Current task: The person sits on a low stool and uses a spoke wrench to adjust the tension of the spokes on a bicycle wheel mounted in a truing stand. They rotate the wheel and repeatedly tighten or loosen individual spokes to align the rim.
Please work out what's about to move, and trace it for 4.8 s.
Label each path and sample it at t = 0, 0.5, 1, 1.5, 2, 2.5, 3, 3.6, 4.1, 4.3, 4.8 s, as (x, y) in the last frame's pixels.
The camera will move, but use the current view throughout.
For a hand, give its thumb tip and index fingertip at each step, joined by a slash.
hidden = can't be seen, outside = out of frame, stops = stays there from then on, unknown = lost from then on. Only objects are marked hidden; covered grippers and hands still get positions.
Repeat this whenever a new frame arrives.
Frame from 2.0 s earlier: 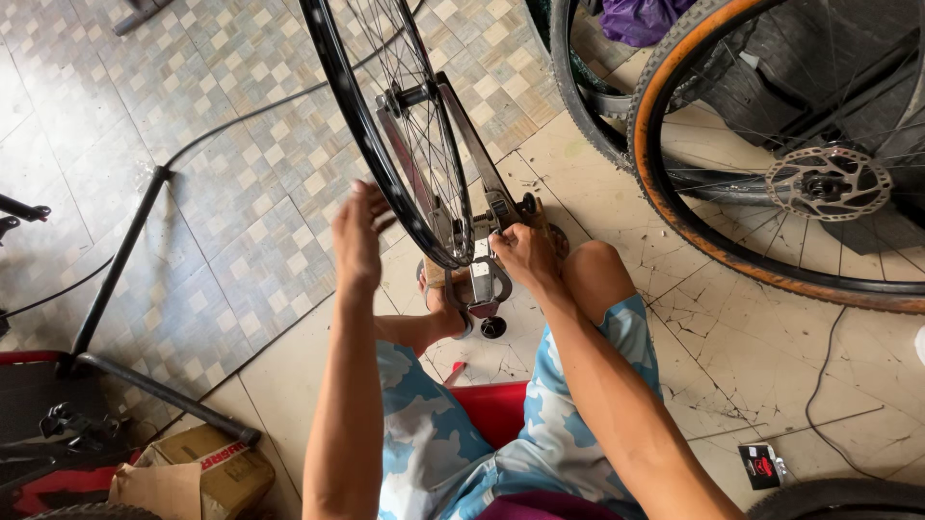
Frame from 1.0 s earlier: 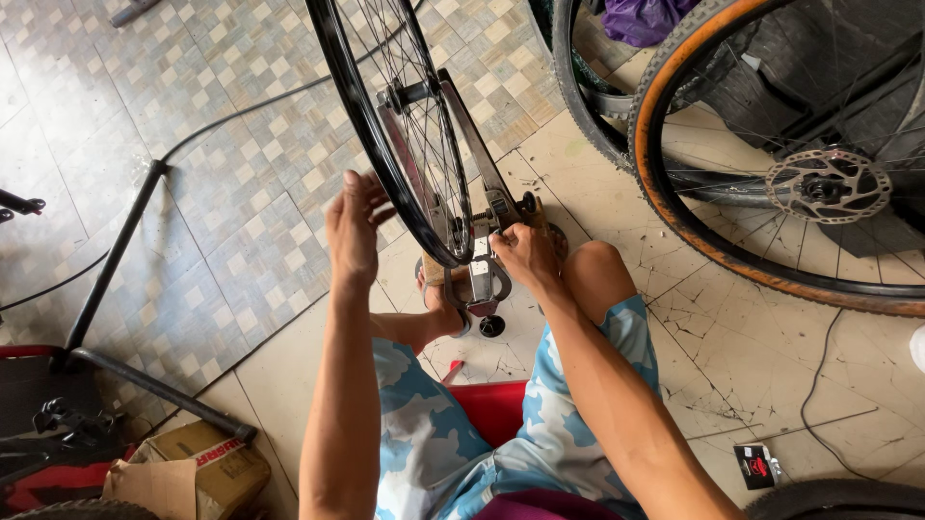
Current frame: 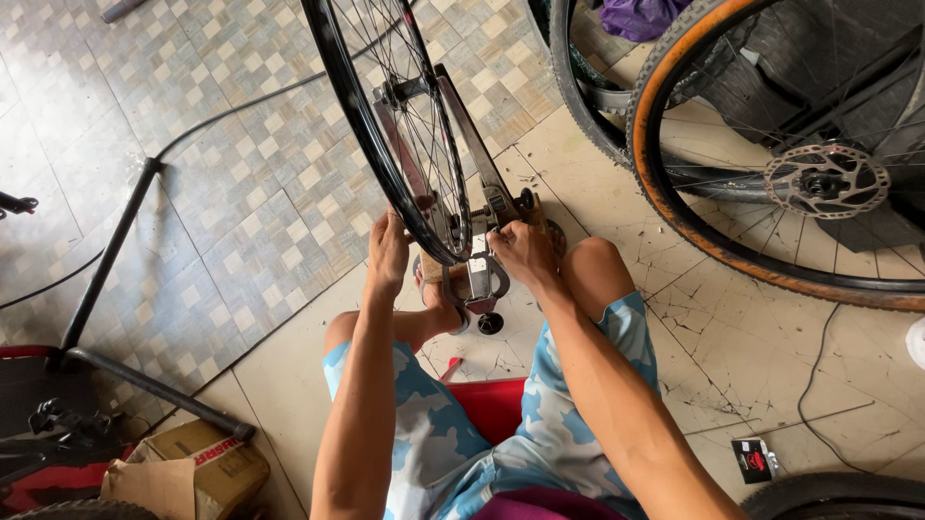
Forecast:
black tireless bicycle wheel: (408, 88) (409, 88) (412, 87) (405, 88) (413, 88) (411, 88) (411, 93) (422, 105) (428, 112) stops
left hand: (394, 200)/(426, 202) (402, 203)/(433, 209) (357, 168)/(401, 172) (426, 224)/(442, 233) (367, 168)/(409, 189) (413, 207)/(437, 226) (440, 222)/(450, 238) (459, 239)/(460, 233) (460, 243)/(463, 243) (466, 247)/(462, 252) (478, 244)/(464, 254)
right hand: (488, 235)/(501, 244) (490, 233)/(500, 241) (489, 234)/(501, 243) (488, 235)/(500, 242) (488, 235)/(500, 243) (488, 235)/(501, 243) (486, 239)/(497, 245) (474, 247)/(485, 252) (478, 250)/(481, 252) (480, 248)/(478, 248) (478, 252)/(470, 251)

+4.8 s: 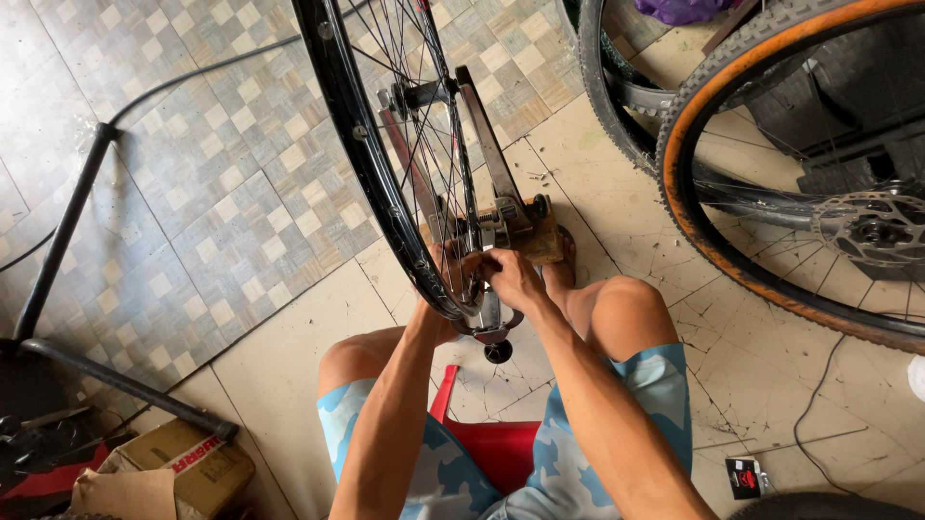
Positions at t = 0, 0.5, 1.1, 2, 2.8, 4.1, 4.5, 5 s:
left hand: (479, 252)/(461, 260) (450, 243)/(452, 248) (457, 245)/(452, 247) (471, 254)/(455, 258) (463, 269)/(452, 257) (457, 237)/(457, 241) (455, 247)/(453, 240) (469, 249)/(465, 244)
right hand: (480, 266)/(470, 261) (478, 242)/(481, 244) (474, 265)/(481, 266) (475, 270)/(479, 263) (470, 272)/(465, 267) (480, 259)/(477, 252) (493, 261)/(481, 252) (491, 269)/(473, 257)

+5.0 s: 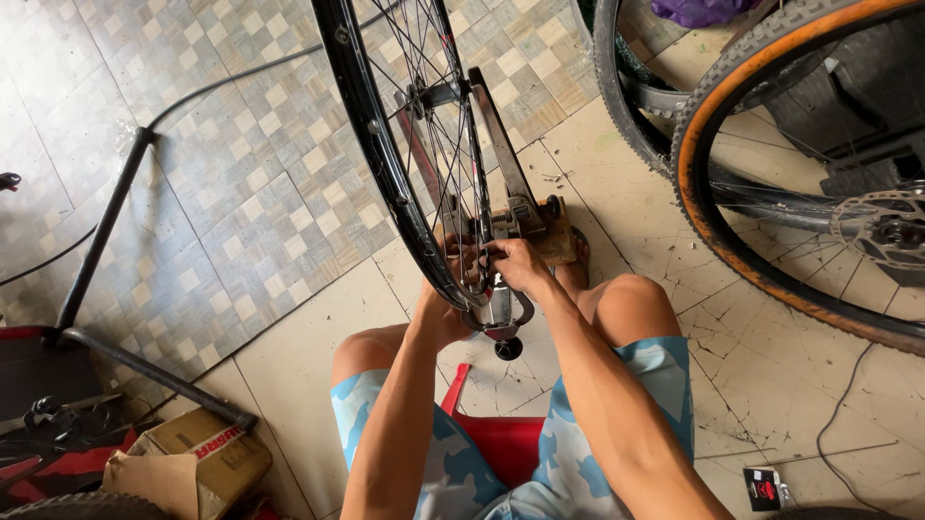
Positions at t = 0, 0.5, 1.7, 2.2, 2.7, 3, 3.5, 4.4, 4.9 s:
small metal spoke wrench: (490, 253) (481, 252) (480, 259) (484, 250) (488, 257) (482, 259) (488, 257) (483, 250) (499, 228)
left hand: (476, 246)/(472, 241) (469, 250)/(471, 254) (466, 241)/(455, 262) (475, 252)/(472, 249) (477, 243)/(471, 242) (478, 243)/(463, 256) (481, 249)/(464, 260) (481, 230)/(479, 237) (478, 227)/(475, 231)
right hand: (496, 267)/(479, 254) (487, 263)/(484, 245) (482, 261)/(480, 264) (485, 251)/(482, 253) (481, 258)/(485, 261) (482, 263)/(482, 262) (490, 267)/(483, 262) (480, 255)/(476, 255) (505, 229)/(504, 229)

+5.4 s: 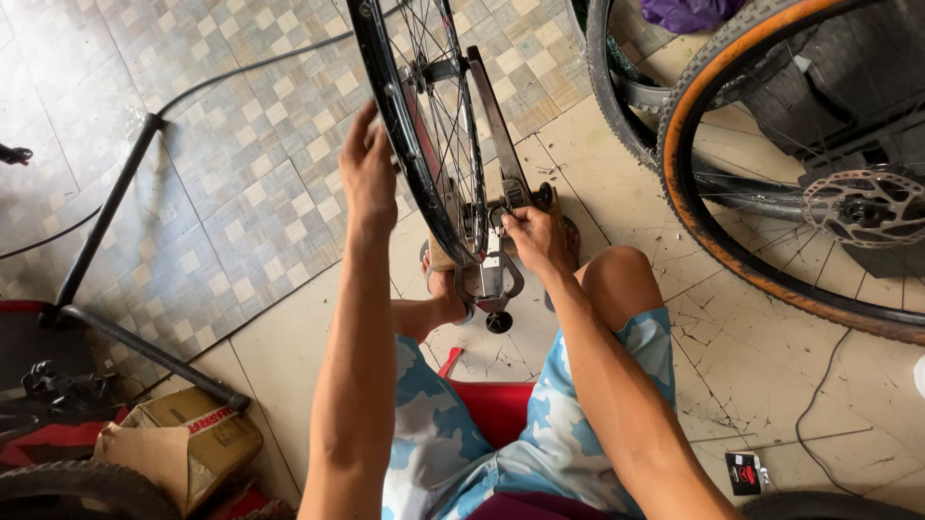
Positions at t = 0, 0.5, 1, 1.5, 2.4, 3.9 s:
small metal spoke wrench: (500, 217) (504, 227) (502, 229) (499, 233) (498, 233) (481, 231)
left hand: (384, 127)/(378, 102) (388, 103)/(402, 91) (392, 118)/(411, 128) (426, 191)/(441, 194) (454, 227)/(459, 225) (468, 221)/(479, 218)
right hand: (504, 217)/(507, 220) (509, 228)/(515, 231) (509, 231)/(513, 234) (507, 235)/(512, 237) (504, 236)/(509, 236) (473, 234)/(482, 233)

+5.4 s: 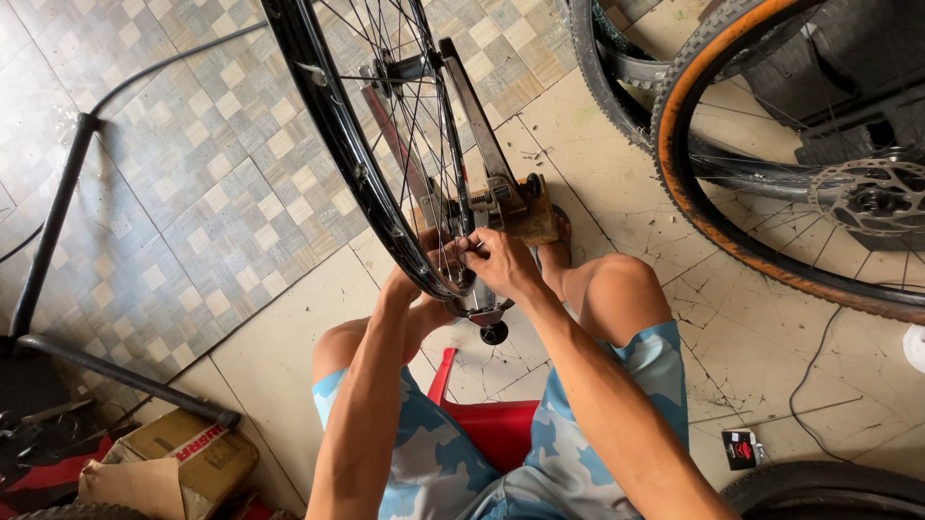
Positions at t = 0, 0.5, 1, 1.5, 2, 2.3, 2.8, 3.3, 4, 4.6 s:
small metal spoke wrench: (467, 248) (473, 248) (467, 242) (472, 244) (469, 247) (467, 250) (475, 245) (463, 234) (477, 217) (477, 217)
left hand: (462, 242)/(459, 243) (466, 240)/(461, 245) (450, 229)/(442, 231) (450, 234)/(443, 234) (440, 230)/(444, 230) (462, 251)/(466, 245) (472, 240)/(456, 243) (430, 219)/(443, 226) (448, 233)/(445, 232) (454, 226)/(450, 231)
right hand: (460, 251)/(462, 248) (465, 253)/(460, 247) (460, 248)/(463, 249) (471, 251)/(483, 253) (462, 255)/(468, 251) (463, 259)/(470, 253) (470, 250)/(470, 244) (470, 238)/(469, 237) (479, 221)/(487, 223) (482, 221)/(489, 222)

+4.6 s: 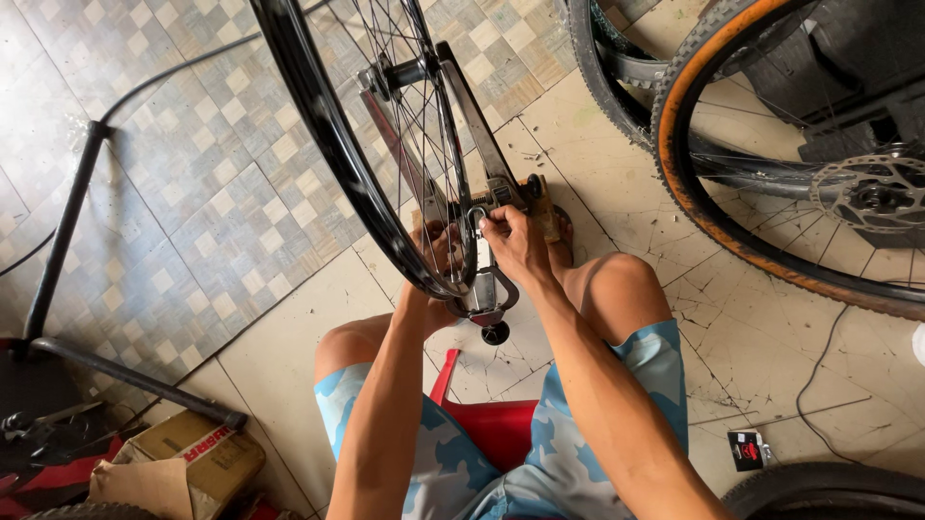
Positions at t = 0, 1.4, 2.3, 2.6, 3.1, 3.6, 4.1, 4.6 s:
black tireless bicycle wheel: (402, 74) (374, 53) (387, 63) (385, 57) (393, 57) (398, 62) (401, 62) (404, 66)
small metal spoke wrench: (477, 217) (482, 221) (481, 227) (479, 226) (469, 228) (464, 238) (457, 241) (462, 235)
left hand: (454, 226)/(450, 232) (430, 224)/(433, 212) (434, 232)/(432, 230) (437, 232)/(434, 224) (441, 229)/(440, 230) (445, 232)/(445, 233) stops
right hand: (481, 221)/(489, 222) (489, 227)/(496, 225) (487, 230)/(493, 229) (484, 230)/(490, 230) (474, 233)/(482, 231) (461, 242)/(471, 240) (448, 247)/(459, 237) (467, 247)/(476, 235)

